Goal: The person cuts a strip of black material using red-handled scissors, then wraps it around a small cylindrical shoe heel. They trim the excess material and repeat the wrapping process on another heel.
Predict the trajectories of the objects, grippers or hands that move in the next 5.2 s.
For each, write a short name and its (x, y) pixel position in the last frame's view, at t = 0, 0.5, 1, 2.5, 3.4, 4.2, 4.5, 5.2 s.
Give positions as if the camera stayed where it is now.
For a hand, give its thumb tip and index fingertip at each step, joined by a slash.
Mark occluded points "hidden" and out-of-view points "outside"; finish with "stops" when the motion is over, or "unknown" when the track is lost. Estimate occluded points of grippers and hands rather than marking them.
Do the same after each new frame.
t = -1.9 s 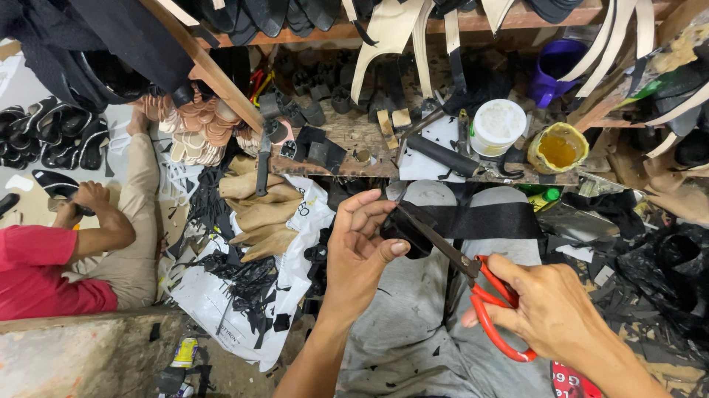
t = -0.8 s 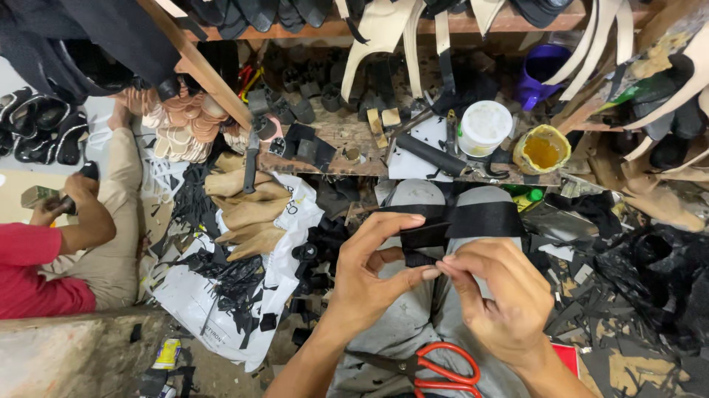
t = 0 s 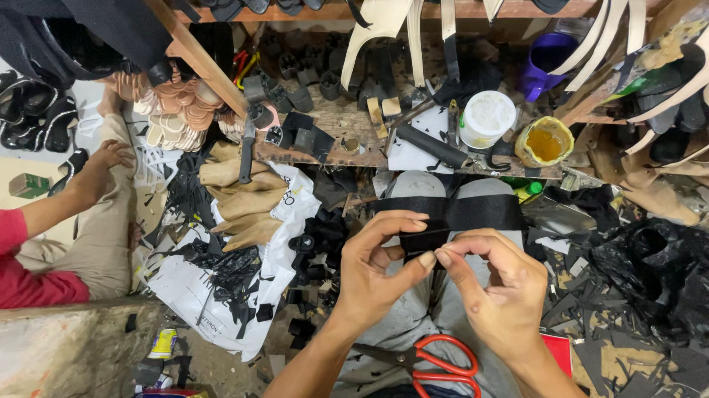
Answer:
red-handled scissors: (412, 358) (412, 358) (412, 358) hidden hidden (473, 243) (447, 238) (446, 249)
small black-wrapped shoe heel: (424, 239) (428, 233) (423, 229) (436, 224) (347, 174) (381, 190) (383, 194) (378, 200)
left hand: (429, 260)/(422, 227) (420, 240)/(422, 220) (370, 213)/(413, 210) (428, 233)/(423, 218) (316, 177)/(335, 148) (351, 198)/(364, 172) (358, 206)/(365, 178) (395, 222)/(357, 184)
right hand: (445, 254)/(452, 250) (428, 252)/(430, 213) (477, 213)/(451, 209) (440, 243)/(454, 197) (464, 304)/(468, 283) (451, 262)/(480, 234) (429, 268)/(463, 221) (426, 286)/(457, 228)

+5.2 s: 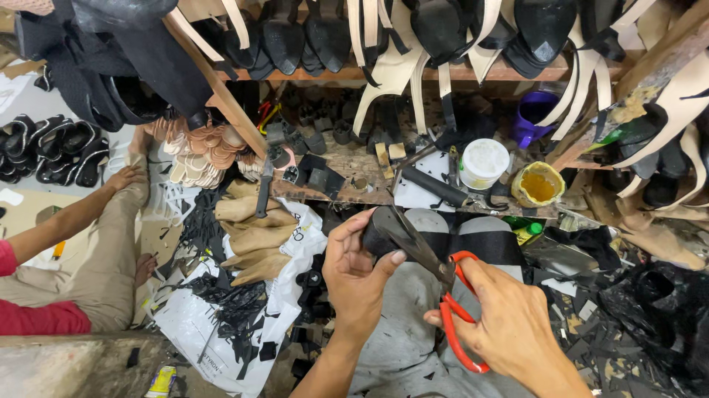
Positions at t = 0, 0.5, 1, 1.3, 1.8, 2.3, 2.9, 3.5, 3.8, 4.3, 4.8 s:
red-handled scissors: (449, 279) (459, 275) (445, 278) (455, 280) (418, 390) stops
small black-wrapped shoe heel: (384, 233) (375, 232) (387, 243) (378, 240) (410, 254) (421, 264) (425, 260) (422, 256) (432, 263) (429, 250) (430, 253)
left hand: (401, 254)/(366, 218) (395, 252)/(359, 215) (403, 261)/(372, 236) (397, 256)/(356, 226) (411, 275)/(399, 236) (426, 285)/(413, 247) (433, 284)/(419, 233) (432, 270)/(402, 248) (427, 288)/(423, 236) (438, 269)/(408, 237) (441, 270)/(408, 242)
right hand: (430, 318)/(460, 262) (443, 308)/(469, 273) (421, 315)/(454, 266) (447, 313)/(459, 303) (454, 289)/(437, 258) (436, 253)/(413, 232) (444, 257)/(423, 247) (447, 242)/(415, 227) (449, 242)/(419, 239) (461, 241)/(427, 223) (445, 249)/(425, 226)

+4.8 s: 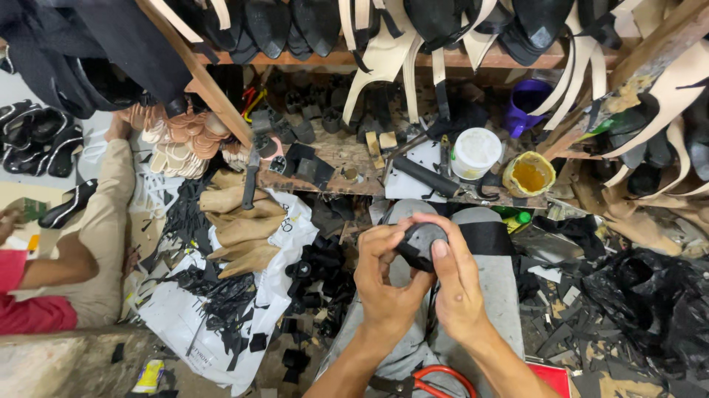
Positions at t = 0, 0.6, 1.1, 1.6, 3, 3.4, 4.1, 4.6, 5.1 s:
small black-wrapped shoe heel: (422, 245) (426, 248) (404, 229) (410, 231) (420, 224) (423, 221) (418, 235) (393, 238) (394, 239)
left hand: (433, 262)/(400, 234) (434, 264)/(403, 235) (399, 235)/(398, 218) (384, 231)/(399, 210) (420, 243)/(410, 212) (416, 233)/(407, 205) (397, 231)/(398, 207) (396, 253)/(376, 221) (400, 265)/(384, 216)
right hand: (438, 242)/(417, 217) (431, 241)/(415, 223) (410, 275)/(421, 219) (419, 259)/(433, 213) (436, 235)/(445, 230) (432, 239)/(441, 225) (436, 257)/(446, 246) (422, 259)/(422, 238) (427, 255)/(423, 238)

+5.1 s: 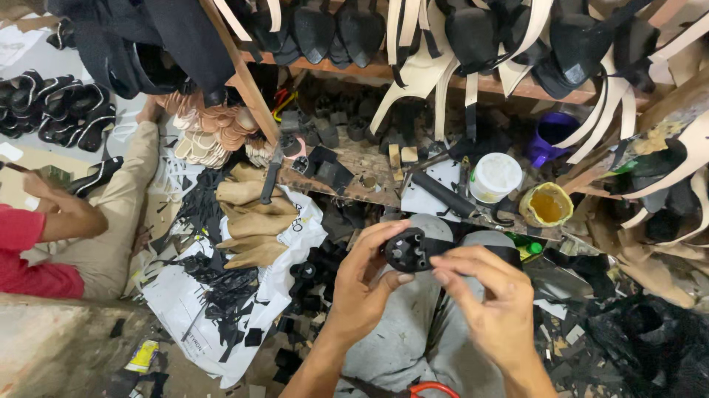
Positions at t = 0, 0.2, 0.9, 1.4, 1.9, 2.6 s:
red-handled scissors: (419, 391) (419, 391) (465, 315) (445, 295) (440, 292) outside
small black-wrapped shoe heel: (408, 250) (393, 248) (368, 239) (381, 253) (379, 251) (398, 261)
left hand: (411, 276)/(401, 227) (380, 258)/(391, 214) (336, 247)/(362, 216) (364, 265)/(374, 229) (395, 272)/(365, 236) (404, 285)/(393, 239)
right hand: (439, 270)/(437, 253) (437, 303)/(439, 295) (451, 345)/(468, 322) (436, 323)/(453, 295) (418, 328)/(451, 277) (438, 322)/(424, 301)

